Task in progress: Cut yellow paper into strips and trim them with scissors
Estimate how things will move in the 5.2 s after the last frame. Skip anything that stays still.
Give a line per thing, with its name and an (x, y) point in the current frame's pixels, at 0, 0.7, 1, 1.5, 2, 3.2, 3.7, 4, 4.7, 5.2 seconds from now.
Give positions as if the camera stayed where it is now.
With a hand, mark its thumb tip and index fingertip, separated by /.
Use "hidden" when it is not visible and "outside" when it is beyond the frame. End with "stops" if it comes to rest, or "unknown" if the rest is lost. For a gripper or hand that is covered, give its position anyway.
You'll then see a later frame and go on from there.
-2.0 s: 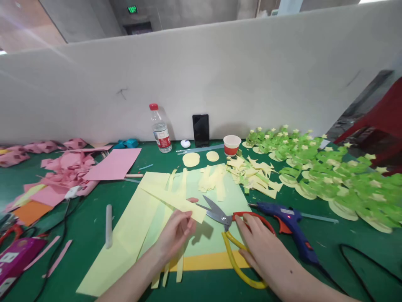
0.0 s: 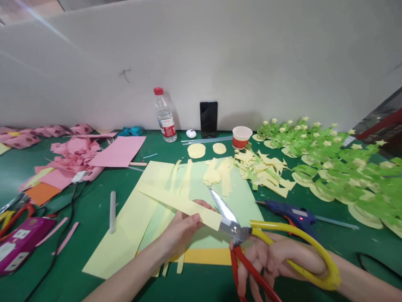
scissors with red and yellow handles: (246, 237) (249, 240) (249, 241) (249, 243) (246, 247) (247, 244) (257, 232) (239, 224) (248, 233) (248, 233)
wide yellow paper strip: (183, 206) (187, 199) (187, 199) (188, 201) (192, 207) (195, 207) (178, 188) (191, 181) (228, 173) (244, 198)
left hand: (203, 215)/(210, 211) (209, 215)/(211, 223) (209, 217)/(212, 222) (207, 218)/(209, 228) (212, 224)/(214, 233) (208, 215)/(210, 242) (182, 187)/(189, 210) (195, 180)/(201, 214) (228, 194)/(201, 185) (247, 221)/(245, 193)
right hand: (274, 274)/(247, 301) (275, 278)/(245, 298) (265, 273)/(262, 282) (257, 271)/(267, 265) (263, 284)/(257, 300) (244, 251)/(263, 277) (250, 240)/(246, 242) (243, 233)/(238, 217) (245, 182)/(253, 202) (265, 109)/(279, 136)

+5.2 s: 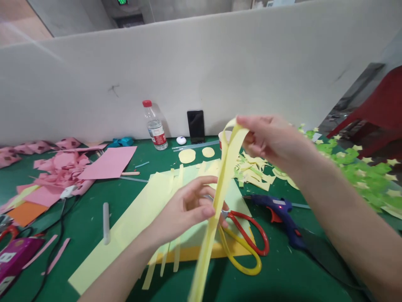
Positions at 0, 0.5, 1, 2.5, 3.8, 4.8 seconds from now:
wide yellow paper strip: (221, 189) (220, 205) (224, 217) stops
left hand: (221, 205)/(225, 186) (218, 194)/(225, 208) (223, 194)/(218, 210) (214, 191)/(207, 214) (215, 191)/(216, 216) (211, 187)/(205, 211)
right hand: (230, 119)/(244, 138) (212, 176)/(232, 180) (216, 181)/(232, 192) (219, 180)/(233, 197) (219, 187)/(231, 207) (220, 181)/(235, 197)

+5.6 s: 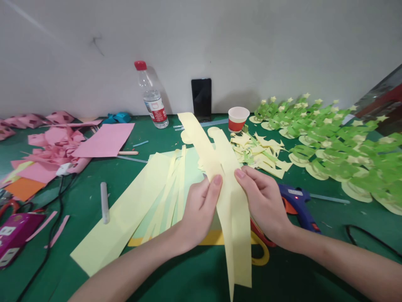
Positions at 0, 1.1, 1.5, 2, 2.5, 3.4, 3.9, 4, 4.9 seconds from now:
wide yellow paper strip: (231, 197) (236, 170) (233, 185) (234, 184) (233, 184) (233, 167) (237, 162) (237, 162) (262, 131)
curled yellow paper strip: hidden hidden hidden hidden hidden hidden hidden (199, 169) (83, 2)
left hand: (221, 177)/(216, 203) (215, 175)/(209, 204) (223, 175)/(211, 198) (216, 174)/(211, 200) (225, 177)/(216, 202) (223, 179)/(220, 211) (230, 181)/(225, 211) (229, 184)/(227, 215) (94, 84)/(109, 135)
right hand: (234, 171)/(251, 192) (239, 163)/(252, 187) (230, 166)/(243, 186) (234, 166)/(252, 187) (229, 168)/(245, 184) (232, 168)/(245, 188) (236, 163)/(249, 185) (236, 164)/(249, 185) (262, 137)/(266, 162)

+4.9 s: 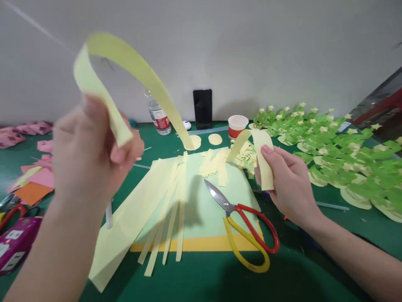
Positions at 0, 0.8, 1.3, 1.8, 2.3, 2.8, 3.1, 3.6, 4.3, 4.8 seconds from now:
wide yellow paper strip: (259, 141) (218, 201) (211, 175) (227, 189) (225, 183) (249, 181) (249, 183) (235, 190) (217, 218) (218, 230)
curled yellow paper strip: (113, 47) (155, 181) stops
left hand: (113, 103)/(123, 146) (195, 192)/(210, 195) (216, 178)/(221, 180) (226, 188)/(218, 207) (227, 184)/(221, 172) (248, 200)/(246, 179) (239, 196)/(244, 187) (245, 194)/(250, 197) (245, 187)/(255, 200) (239, 178)/(241, 185)
right hand: (259, 146)/(263, 170) (214, 212)/(209, 204) (225, 183)/(221, 188) (232, 184)/(244, 193) (238, 178)/(253, 200) (239, 190)/(255, 213) (241, 197)/(246, 202) (242, 187)/(249, 192) (239, 187)/(244, 191) (236, 189)/(243, 192)

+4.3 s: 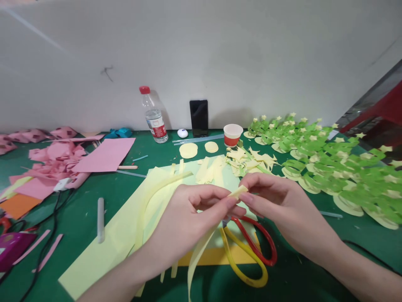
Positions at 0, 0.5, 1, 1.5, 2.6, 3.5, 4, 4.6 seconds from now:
wide yellow paper strip: (211, 232) (213, 244) (204, 253) (206, 230) (201, 250) (197, 244) (196, 227) (208, 238)
left hand: (239, 199)/(248, 211) (233, 189)/(235, 196) (237, 187)/(239, 197) (237, 188)/(240, 202) (231, 212)/(227, 239) (229, 212)/(229, 238) (227, 200)/(228, 218) (243, 208)/(242, 222)
right hand: (233, 199)/(238, 202) (230, 200)/(237, 203) (231, 195)/(244, 200) (238, 187)/(251, 192) (240, 214)/(236, 219) (228, 214)/(236, 229) (252, 183)/(257, 199) (231, 197)/(247, 216)

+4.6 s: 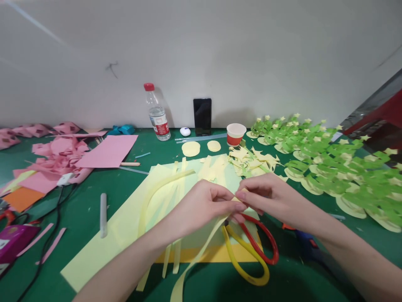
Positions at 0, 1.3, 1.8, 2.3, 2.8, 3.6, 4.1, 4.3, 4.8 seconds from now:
wide yellow paper strip: (212, 234) (236, 207) (239, 198) (247, 182) (243, 212) (249, 210) (233, 209) stops
left hand: (248, 206)/(246, 219) (251, 217)/(243, 231) (244, 218)/(230, 220) (233, 208)/(224, 215) (240, 218)/(234, 236) (222, 208)/(216, 229) (236, 215)/(233, 218) (232, 215)/(234, 214) (226, 210)/(228, 221)
right hand: (236, 194)/(252, 214) (279, 166)/(292, 174) (301, 153)/(308, 147) (314, 139)/(323, 145) (238, 212)/(239, 230) (257, 212)/(283, 239) (236, 208)/(253, 227) (236, 208)/(256, 224) (236, 206)/(252, 225)

